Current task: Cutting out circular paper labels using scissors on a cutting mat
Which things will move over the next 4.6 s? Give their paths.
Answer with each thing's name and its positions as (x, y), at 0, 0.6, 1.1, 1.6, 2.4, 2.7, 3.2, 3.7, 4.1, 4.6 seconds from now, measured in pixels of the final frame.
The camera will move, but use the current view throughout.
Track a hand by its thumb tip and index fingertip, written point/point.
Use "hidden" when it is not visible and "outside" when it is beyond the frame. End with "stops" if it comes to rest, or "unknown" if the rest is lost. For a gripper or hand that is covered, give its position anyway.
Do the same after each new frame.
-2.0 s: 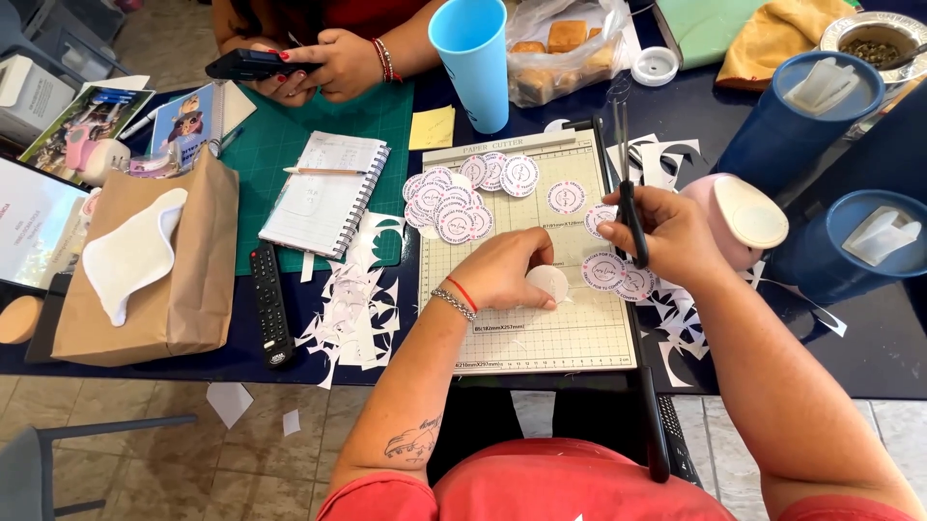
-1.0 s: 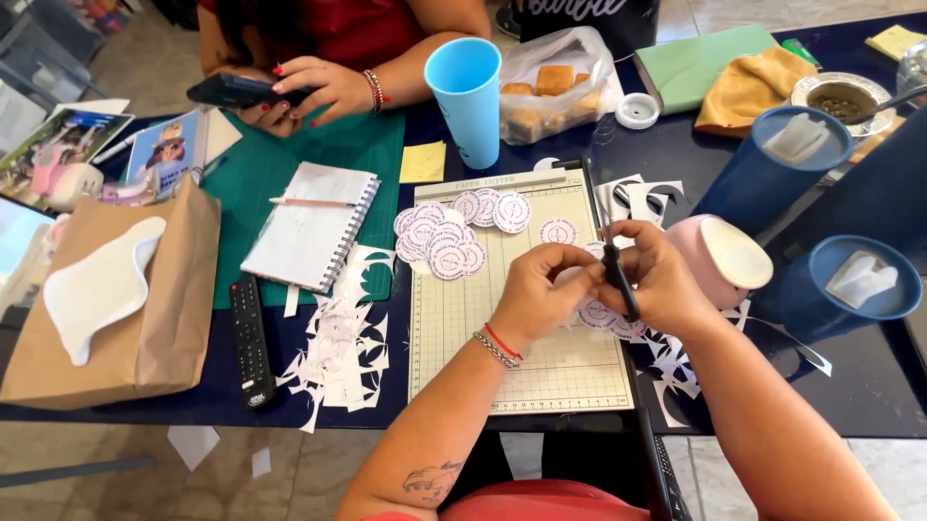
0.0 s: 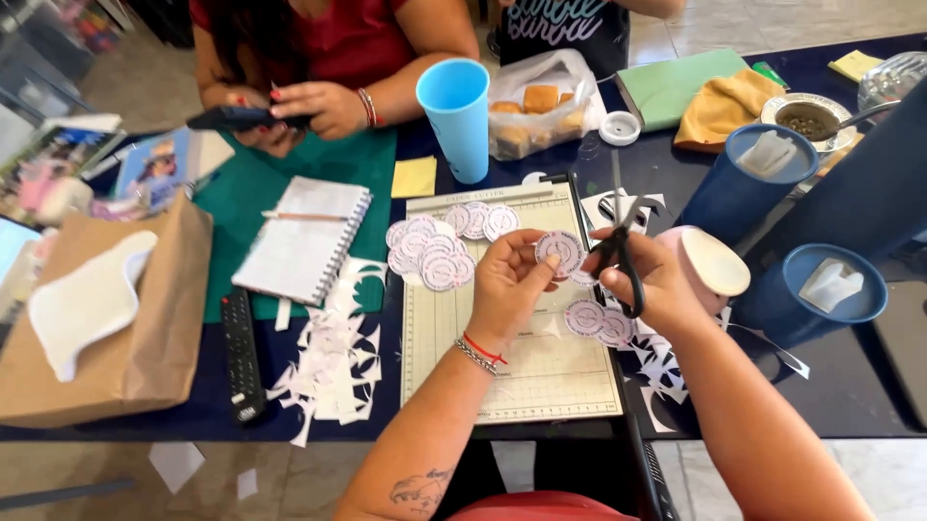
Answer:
black-handled scissors: (620, 237) (590, 264) (590, 263) (588, 264) stops
right hand: (596, 280)/(596, 237) (578, 311)/(578, 292) (581, 313)/(578, 282) (580, 314)/(578, 282) (578, 312)/(578, 284) (575, 314)/(574, 283) (576, 316)/(575, 285) (578, 318)/(578, 290) (577, 319)/(578, 292) (571, 318)/(569, 284)

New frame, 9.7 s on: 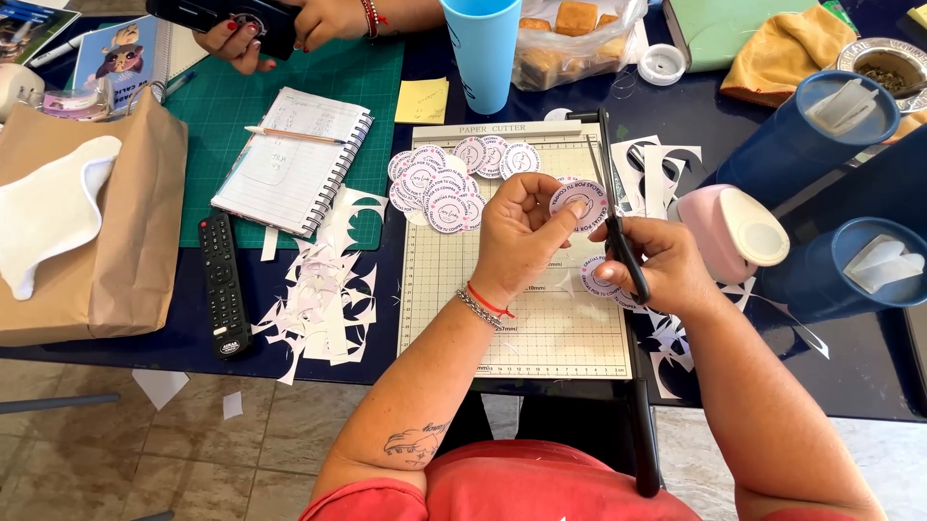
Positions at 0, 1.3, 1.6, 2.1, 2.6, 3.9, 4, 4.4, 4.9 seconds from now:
black-handled scissors: (613, 223) (612, 225) (612, 224) (610, 225) (609, 225) (609, 227) (610, 225) (608, 226) (669, 196)
round printed paper label: (578, 205) (577, 205) (578, 208) (574, 208) (574, 208) (574, 208) (573, 208) (570, 207) (599, 220)
left hand: (577, 208)/(560, 193) (581, 209)/(567, 184) (581, 211)/(570, 186) (579, 211)/(569, 186) (580, 211)/(569, 186) (578, 210)/(569, 185) (578, 211)/(569, 186) (576, 207)/(569, 182) (596, 216)/(596, 201)
right hand: (591, 276)/(598, 242) (590, 279)/(593, 241) (589, 277)/(594, 240) (590, 278)/(598, 244) (591, 278)/(599, 246) (592, 278)/(599, 245) (593, 278)/(600, 246) (593, 277)/(601, 248) (603, 239)/(623, 201)

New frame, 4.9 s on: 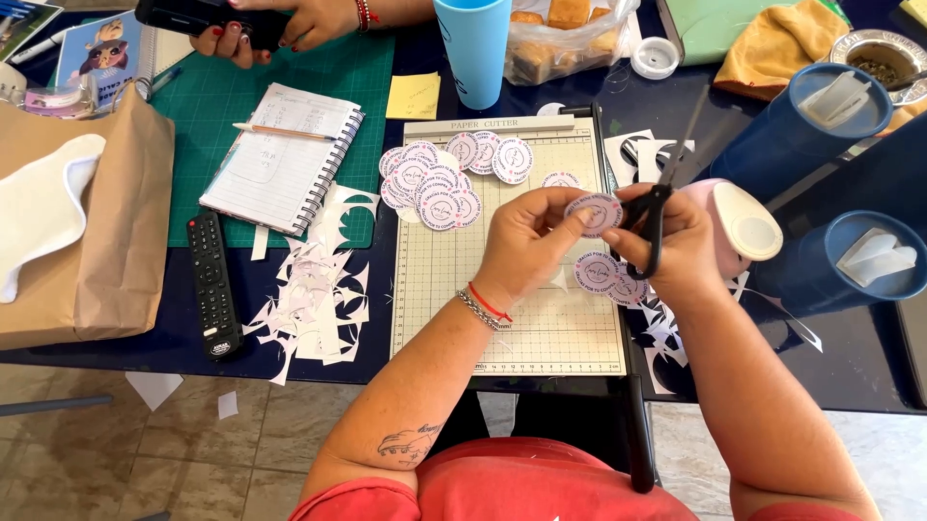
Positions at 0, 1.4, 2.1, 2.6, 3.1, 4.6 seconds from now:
black-handled scissors: (662, 191) (667, 185) (684, 177) (679, 182) (674, 182) (667, 194)
round printed paper label: (592, 216) (598, 215) (510, 209) (447, 185) stops
round printed paper label: (597, 272) (597, 272) (597, 272) (597, 272) (574, 277) (608, 216)
left hand: (589, 211)/(589, 197) (575, 206)/(584, 187) (525, 221)/(531, 199) (603, 296)/(622, 259) (583, 301)/(595, 255) (623, 211)/(620, 191)
right hand: (597, 235)/(616, 197) (605, 225)/(625, 195) (626, 210)/(642, 187) (622, 209)/(647, 183) (618, 211)/(642, 183) (612, 228)/(633, 194)

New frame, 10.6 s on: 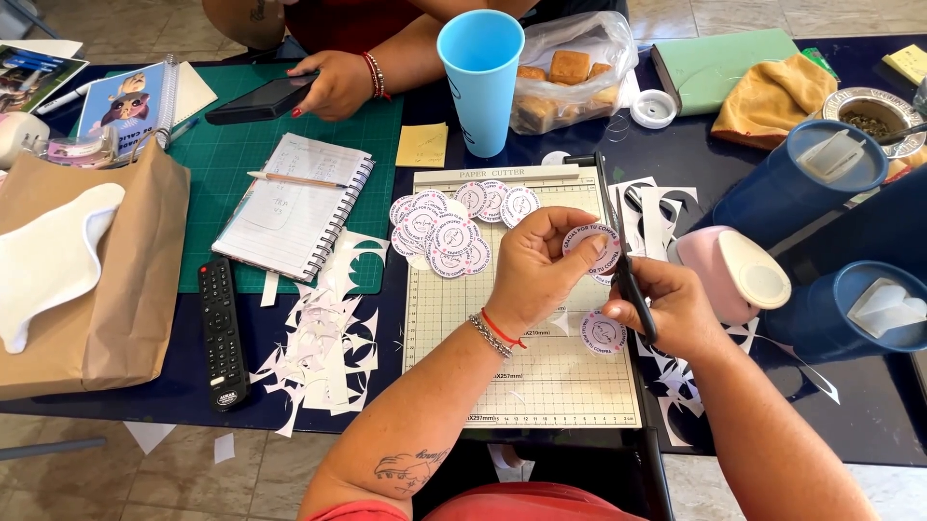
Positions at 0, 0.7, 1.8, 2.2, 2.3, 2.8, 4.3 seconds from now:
black-handled scissors: (624, 262) (622, 262) (622, 261) (623, 261) (622, 260) (624, 260) (687, 241)
round printed paper label: (591, 249) (590, 247) (586, 238) (591, 243) (592, 242) (593, 244) (609, 266)
left hand: (605, 240)/(593, 220) (604, 239)/(593, 218) (593, 227)/(585, 216) (604, 240)/(592, 212) (605, 241)/(593, 214) (606, 241)/(591, 217) (623, 268)/(621, 237)
right hand: (605, 312)/(610, 280) (603, 312)/(608, 278) (600, 314)/(599, 274) (601, 312)/(601, 275) (600, 313)/(601, 276) (604, 311)/(606, 278) (623, 271)/(647, 240)

